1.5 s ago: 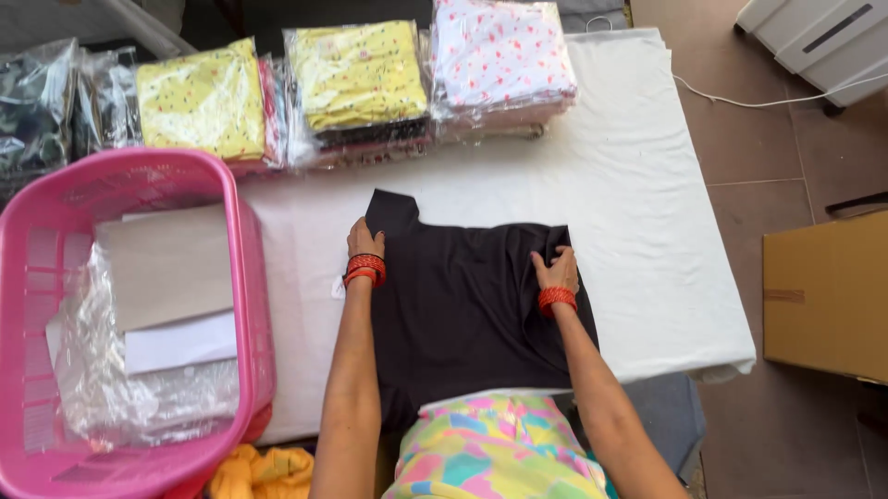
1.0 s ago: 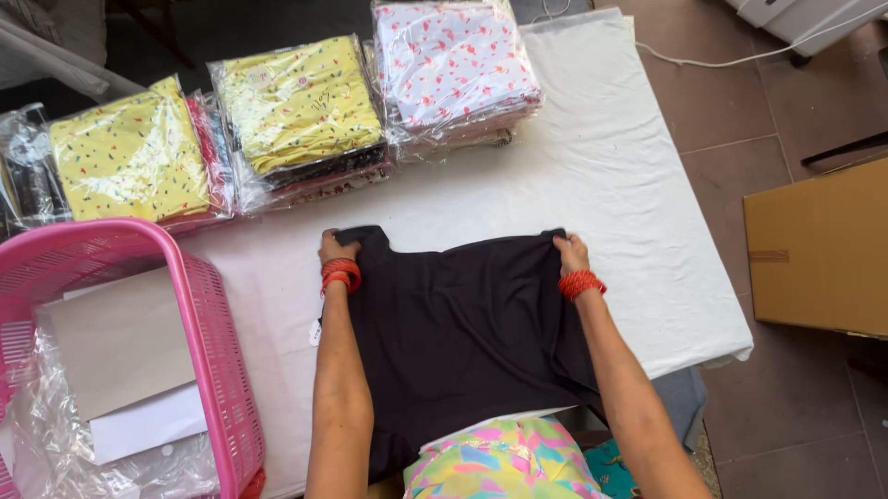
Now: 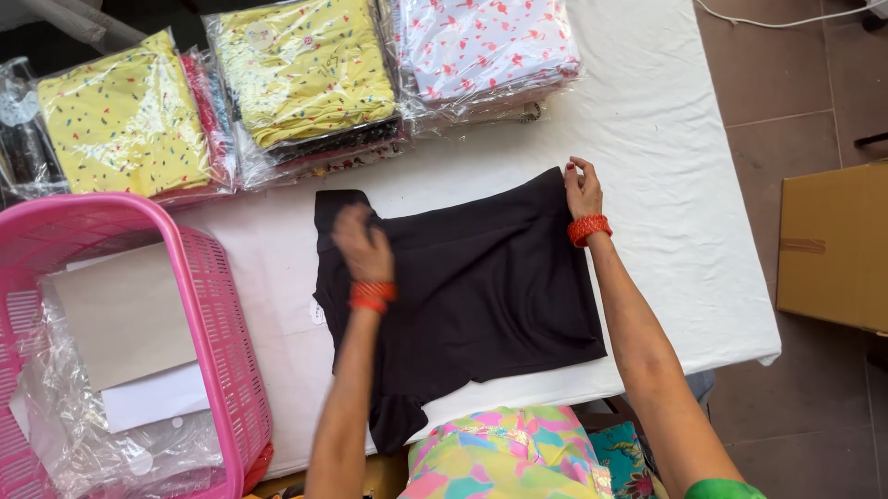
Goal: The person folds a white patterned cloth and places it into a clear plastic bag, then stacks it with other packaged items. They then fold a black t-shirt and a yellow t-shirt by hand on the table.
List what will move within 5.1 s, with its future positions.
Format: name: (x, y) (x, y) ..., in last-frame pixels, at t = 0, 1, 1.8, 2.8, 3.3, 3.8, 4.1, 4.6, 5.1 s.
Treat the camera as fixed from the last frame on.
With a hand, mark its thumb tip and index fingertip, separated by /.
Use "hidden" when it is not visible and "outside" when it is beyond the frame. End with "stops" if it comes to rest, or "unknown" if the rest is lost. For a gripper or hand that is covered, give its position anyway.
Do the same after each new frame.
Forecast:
left hand: (376, 229)/(370, 212) (542, 221)/(571, 202) (565, 173)/(565, 172) (588, 236)/(578, 199) (432, 235)/(431, 199) (383, 216)/(380, 209) (445, 284)/(432, 264) (418, 432)/(377, 413) (377, 435)/(348, 416)
right hand: (569, 165)/(572, 159) (584, 354)/(603, 341) (604, 350)/(603, 358) (575, 393)/(580, 355) (509, 242)/(512, 210) (523, 230)/(527, 199) (522, 239)/(525, 207) (572, 364)/(588, 328) (582, 354)/(603, 352)

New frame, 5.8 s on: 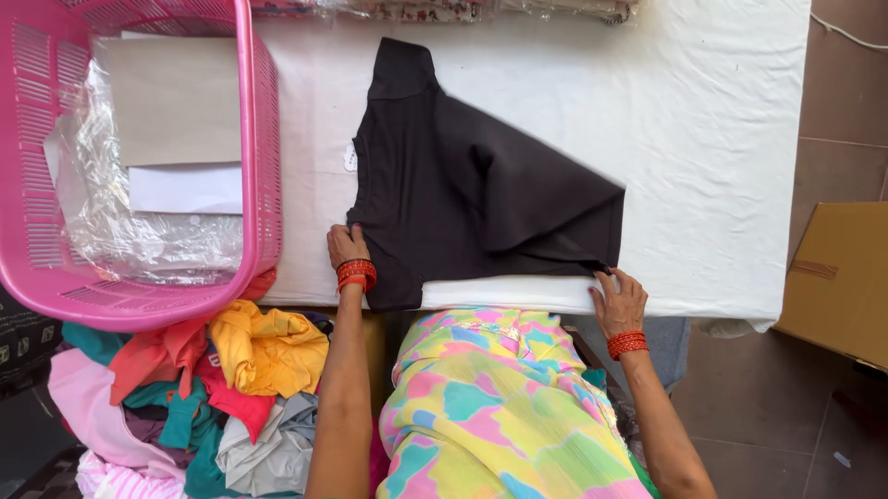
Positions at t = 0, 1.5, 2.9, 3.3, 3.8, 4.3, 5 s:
black t-shirt: (465, 194) (498, 180) (501, 165) (501, 167) (502, 164) (480, 163) (491, 162)
left hand: (360, 227)/(349, 235) (623, 72)/(626, 69) (629, 108)/(649, 82) (632, 118)/(661, 72) (452, 209)/(442, 189) (422, 269)/(406, 271) (394, 160)/(393, 158)
right hand: (593, 288)/(598, 270) (634, 278)/(634, 279) (629, 267)/(624, 266) (627, 254)/(620, 242) (633, 210)/(633, 208) (628, 210)/(629, 209) (625, 201)/(628, 200)

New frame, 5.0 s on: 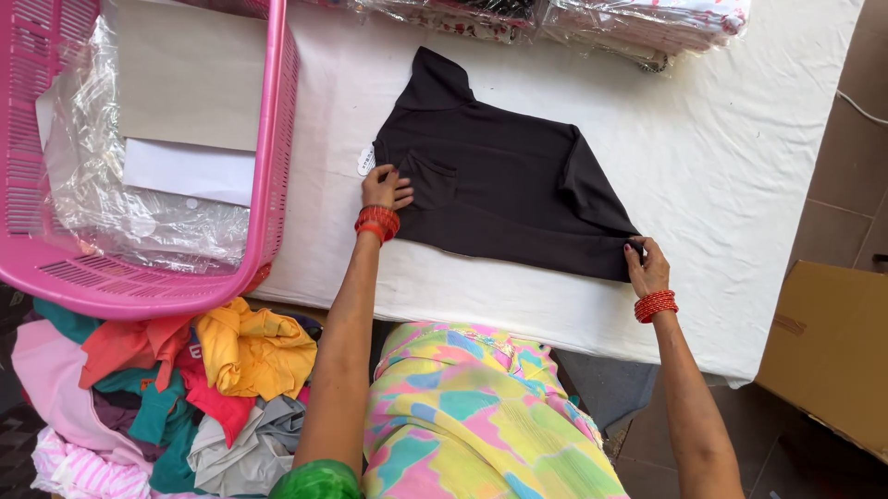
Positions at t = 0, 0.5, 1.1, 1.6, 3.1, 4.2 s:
black t-shirt: (497, 187) (495, 185) (499, 190) (500, 185) (508, 184) (527, 183)
left hand: (397, 171)/(396, 169) (375, 232)/(366, 225) (428, 238)/(426, 215) (401, 238)/(411, 232) (446, 76)/(469, 61) (424, 138)/(434, 125)
right hand: (626, 244)/(629, 243) (619, 267)/(640, 225) (555, 283)/(566, 247) (590, 269)/(592, 261) (619, 155)/(625, 146) (652, 172)/(655, 162)

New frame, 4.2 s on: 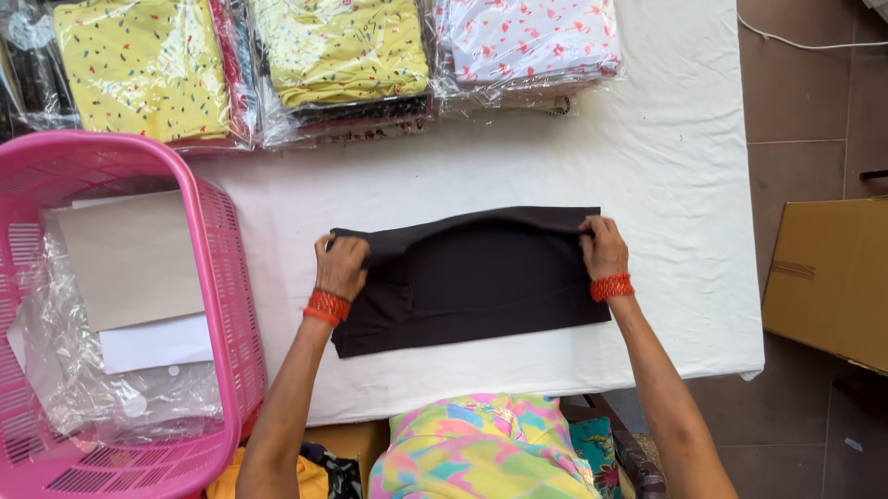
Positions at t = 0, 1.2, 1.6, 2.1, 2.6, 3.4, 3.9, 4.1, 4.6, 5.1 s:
black t-shirt: (469, 280) (454, 284) (462, 287) (467, 286) (469, 285) (472, 291) (458, 293) (463, 291) (458, 300) (434, 302)
left hand: (360, 264)/(364, 254) (570, 257)/(574, 209) (573, 222)/(575, 221) (582, 248)/(584, 249) (565, 268)/(577, 246) (399, 287)/(374, 258) (415, 297)/(391, 269) (450, 310)/(431, 279) (492, 313)/(469, 272) (440, 297)/(446, 264)
right hand: (586, 234)/(585, 225) (577, 247)/(583, 236) (537, 277)/(543, 258) (573, 259)/(580, 258) (603, 252)/(619, 229) (569, 256)/(587, 227) (581, 255)/(603, 264) (581, 253)/(598, 268) (586, 259)/(588, 261) (532, 258)/(529, 251)

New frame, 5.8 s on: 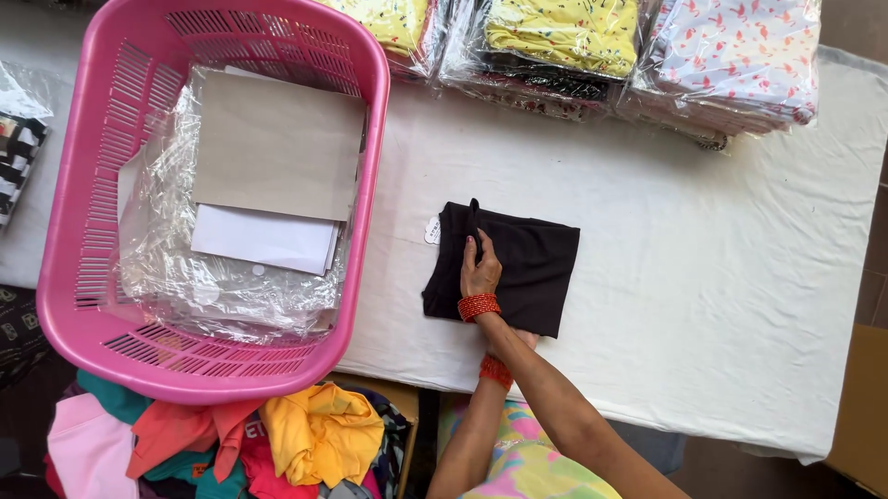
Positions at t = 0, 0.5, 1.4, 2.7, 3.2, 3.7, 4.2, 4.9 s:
black t-shirt: (506, 269) (499, 275) (506, 280) (506, 274) (520, 278) (506, 269) (498, 247) (465, 256)
left hand: (487, 308)/(517, 302) (470, 323)/(474, 321) (473, 225)/(466, 216) (509, 287)/(508, 253) (508, 262)/(487, 230) (468, 274)/(494, 299) (484, 225)/(499, 224) (385, 209)/(410, 212)
right hand: (469, 237)/(475, 228) (520, 258)/(527, 237) (576, 244)/(581, 240) (514, 301)/(528, 266) (571, 270)/(604, 253) (558, 250)/(562, 234) (552, 332)/(546, 330) (539, 281)/(549, 259)

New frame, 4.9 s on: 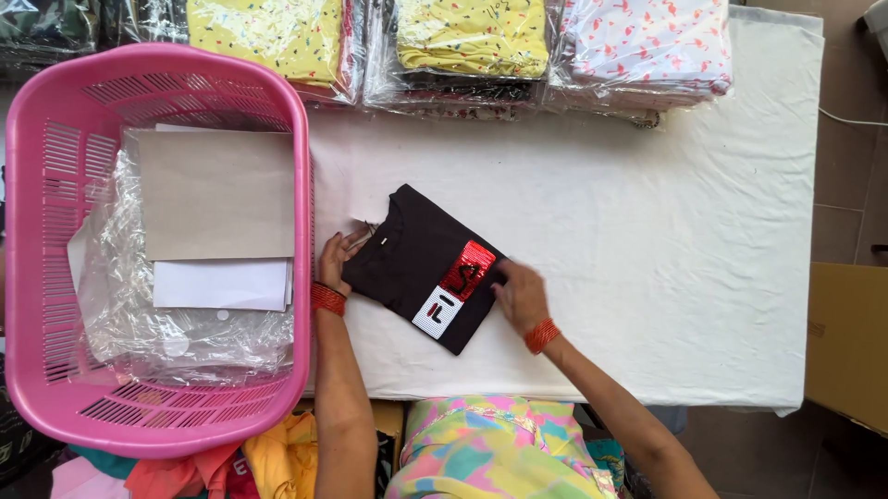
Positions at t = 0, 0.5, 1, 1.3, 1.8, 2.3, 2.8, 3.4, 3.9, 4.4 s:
black t-shirt: (422, 269) (427, 268) (462, 270) (468, 275) (470, 269) (467, 275) (465, 273) (475, 269) (473, 272) (463, 270)
left hand: (339, 232)/(366, 230) (369, 272)/(346, 270) (402, 284)/(379, 274) (400, 245)/(380, 225) (455, 279)/(443, 262) (449, 331)/(438, 305) (405, 305)/(388, 288) (416, 289)/(410, 268) (410, 267)/(394, 242) (439, 315)/(442, 304)
right hand: (495, 286)/(502, 263) (492, 267)/(502, 266) (536, 252)/(558, 238) (479, 347)/(484, 308) (493, 337)/(492, 309) (440, 297)/(436, 267) (445, 273)/(450, 265) (461, 265)/(458, 266) (479, 277)/(474, 274) (493, 290)/(491, 283)

